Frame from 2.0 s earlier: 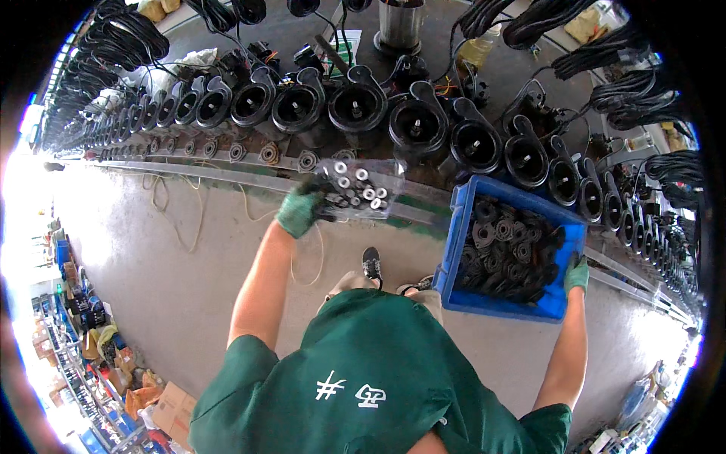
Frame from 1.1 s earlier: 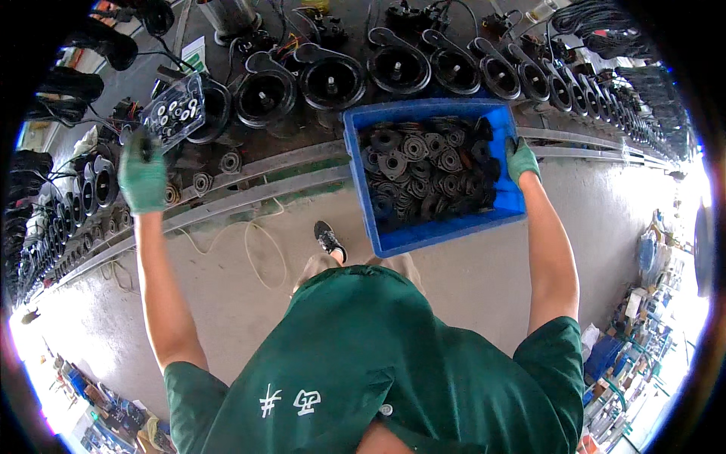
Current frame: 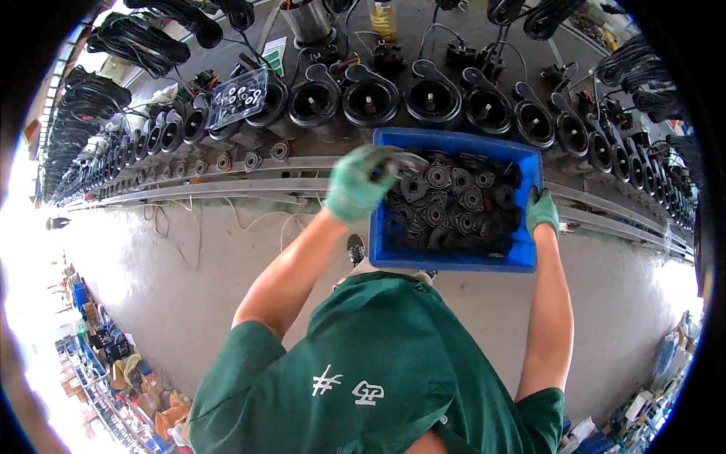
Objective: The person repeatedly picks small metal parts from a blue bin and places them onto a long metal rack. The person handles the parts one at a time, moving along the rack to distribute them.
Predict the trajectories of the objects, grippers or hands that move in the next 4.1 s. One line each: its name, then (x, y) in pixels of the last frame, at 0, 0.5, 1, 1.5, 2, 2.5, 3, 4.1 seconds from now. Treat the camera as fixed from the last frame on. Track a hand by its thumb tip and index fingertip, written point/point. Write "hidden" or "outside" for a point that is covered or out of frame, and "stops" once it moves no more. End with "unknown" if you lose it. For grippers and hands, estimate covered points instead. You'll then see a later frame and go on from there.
blue plastic bin of metal parts: (456, 202) (459, 209) (446, 203) (507, 217) (550, 218) (538, 216) (550, 206) (546, 213)
small metal flange part: (403, 166) (326, 152) (333, 152) stops
left hand: (391, 166)/(394, 154) (332, 166)/(339, 149) (359, 181)/(354, 158) (452, 201)/(442, 175) (518, 199)/(506, 174) (549, 260)/(549, 248) (540, 250)/(534, 240) (370, 162)/(362, 162)
right hand: (532, 188)/(542, 192) (537, 191)/(548, 196) (530, 186)/(541, 195) (573, 205)/(583, 208) (603, 206)/(609, 211) (602, 209)/(605, 216) (603, 205)/(603, 210) (604, 208)/(609, 210)

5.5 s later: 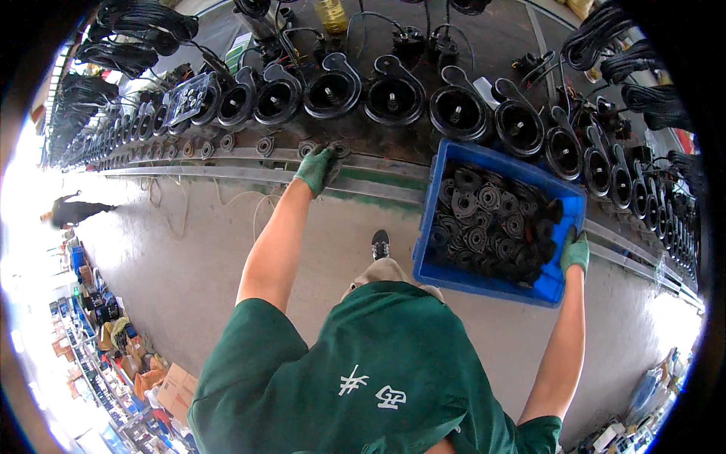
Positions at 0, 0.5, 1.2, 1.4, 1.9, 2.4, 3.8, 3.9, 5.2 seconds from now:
blue plastic bin of metal parts: (499, 224) (497, 224) (490, 226) (485, 224) (494, 220) (555, 244) (599, 245) (600, 245) (593, 251)
small stack of metal flange parts: (334, 162) (336, 175) (392, 162) (405, 166) (410, 164) (414, 163) hidden hidden hidden
left hand: (333, 146)/(340, 143) (334, 159)/(333, 152) (381, 195)/(395, 166) (401, 184)/(407, 168) (410, 204)/(401, 174) (512, 245)/(499, 208) (604, 272)/(599, 248) (603, 270)/(598, 247) (632, 256)/(629, 251)
right hand: (573, 226)/(579, 227) (571, 227)/(579, 229) (568, 226)/(573, 233) (566, 225)/(573, 233) (562, 226)/(566, 227) (606, 248)/(610, 250) (633, 254)/(637, 246) stops

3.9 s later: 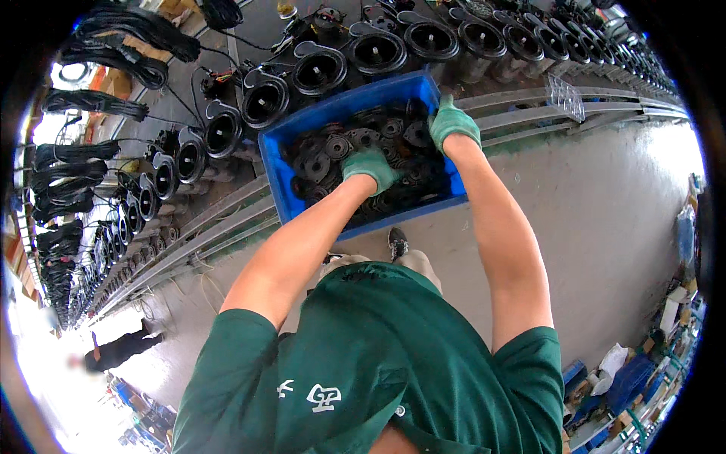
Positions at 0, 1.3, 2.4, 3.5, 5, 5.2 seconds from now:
blue plastic bin of metal parts: (363, 153) (368, 165) (414, 156) (421, 157) (408, 160) (406, 159)
handful of metal flange parts: hidden (352, 145) (215, 231) (204, 231) (222, 216) (228, 215)
left hand: (405, 171)/(383, 153) (359, 134)/(367, 130) (202, 222)/(206, 219) (198, 224)/(202, 224) (215, 212)/(215, 205) (218, 211)/(221, 202)
right hand: (436, 115)/(450, 99) (442, 119)/(452, 100) (473, 112)/(483, 96) (479, 112)/(493, 97) (469, 114)/(484, 98) (466, 113)/(480, 96)

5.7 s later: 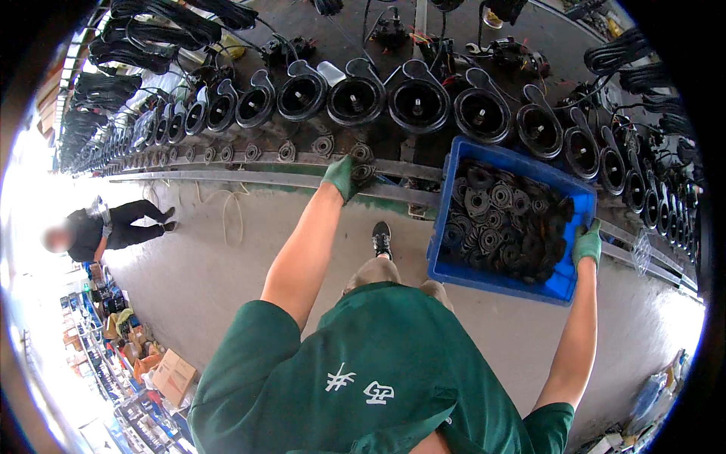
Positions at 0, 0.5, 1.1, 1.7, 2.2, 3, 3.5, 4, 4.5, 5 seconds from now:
blue plastic bin of metal parts: (512, 221) (508, 217) (507, 220) (558, 244) (567, 240) (584, 236) (578, 235) (578, 235) (577, 235) (571, 237)
handful of metal flange parts: (362, 165) (396, 156) hidden hidden hidden hidden hidden hidden hidden hidden
handful of metal flange parts: hidden hidden hidden hidden hidden hidden hidden hidden (571, 271) (587, 261)
left hand: (355, 153)/(362, 151) (389, 161)/(394, 149) (434, 211)/(425, 173) (513, 248)/(512, 203) (572, 256)/(585, 230) (571, 276)/(577, 248) (572, 272)/(573, 248) (574, 272)/(575, 247) (571, 282)/(571, 264) (592, 265)/(593, 251)
right hand: (581, 224)/(596, 218) (579, 220)/(594, 213) (572, 218)/(585, 212) (611, 241)/(625, 235) (621, 240)/(630, 233) stops

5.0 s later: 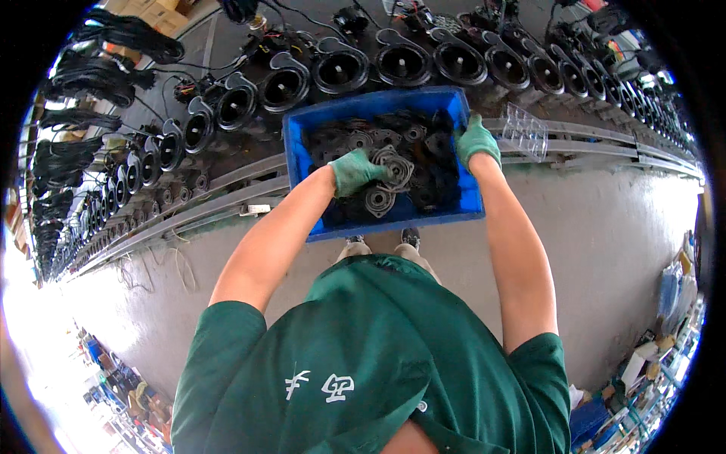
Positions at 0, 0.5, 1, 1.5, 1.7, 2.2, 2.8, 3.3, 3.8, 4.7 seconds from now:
blue plastic bin of metal parts: (383, 162) (391, 164) (402, 160) (411, 162) stops
handful of metal flange parts: (388, 177) (362, 157) (262, 172) (234, 171) (228, 173) (263, 159) (266, 156) (252, 163) (259, 163) (277, 152)
left hand: (393, 178)/(401, 162) (352, 155)/(373, 141) (256, 173)/(260, 156) (230, 166)/(225, 160) (229, 172)/(222, 166) (261, 158)/(264, 147) (266, 144)/(269, 140) (261, 159)/(259, 151) (269, 159)/(265, 154) (280, 152)/(277, 144)
right hand: (458, 131)/(478, 116) (466, 130)/(486, 117) (475, 127)/(490, 115) (481, 131)/(497, 114) stops

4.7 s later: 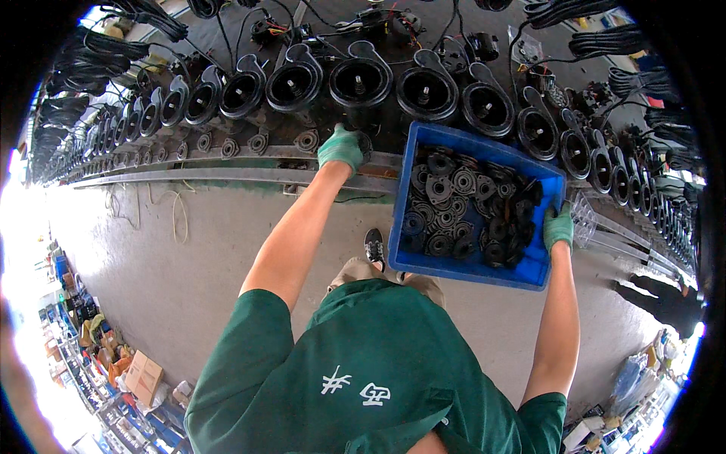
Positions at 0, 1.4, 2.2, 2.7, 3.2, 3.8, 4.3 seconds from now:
blue plastic bin of metal parts: (478, 207) (474, 206) (468, 208) (516, 224) (560, 228) (561, 233) (561, 240)
handful of metal flange parts: (358, 145) (420, 203) (360, 171) (430, 192) (518, 212) (397, 147) (433, 163)
left hand: (362, 148)/(360, 137) (422, 197)/(434, 178) (371, 172)/(369, 160) (443, 197)/(437, 182) (519, 203)/(519, 195) (375, 139)/(386, 135) (433, 152)/(433, 150)
right hand: (550, 205)/(564, 200) (547, 205)/(563, 198) (539, 202)/(549, 201) (568, 217)/(577, 212) (610, 234)/(617, 228) (610, 233)/(616, 227) (612, 240)/(618, 235)

